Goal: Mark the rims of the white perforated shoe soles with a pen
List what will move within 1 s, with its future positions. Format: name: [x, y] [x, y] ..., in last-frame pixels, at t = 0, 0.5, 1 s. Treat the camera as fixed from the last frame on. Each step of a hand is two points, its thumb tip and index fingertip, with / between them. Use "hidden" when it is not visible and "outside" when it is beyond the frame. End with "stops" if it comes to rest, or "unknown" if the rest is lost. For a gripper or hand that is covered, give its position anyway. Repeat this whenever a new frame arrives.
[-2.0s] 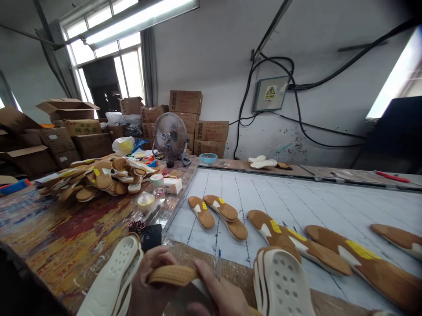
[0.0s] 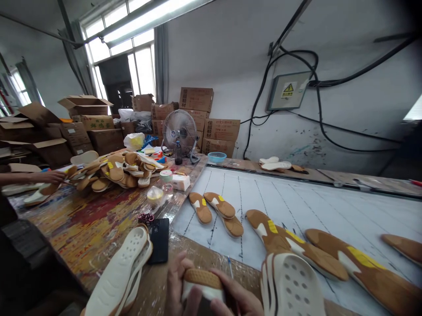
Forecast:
stack of white perforated shoe soles: [292, 287] [306, 300] [256, 292]
left hand: [192, 284]/[184, 253] outside/[282, 273] [240, 271]/[245, 267]

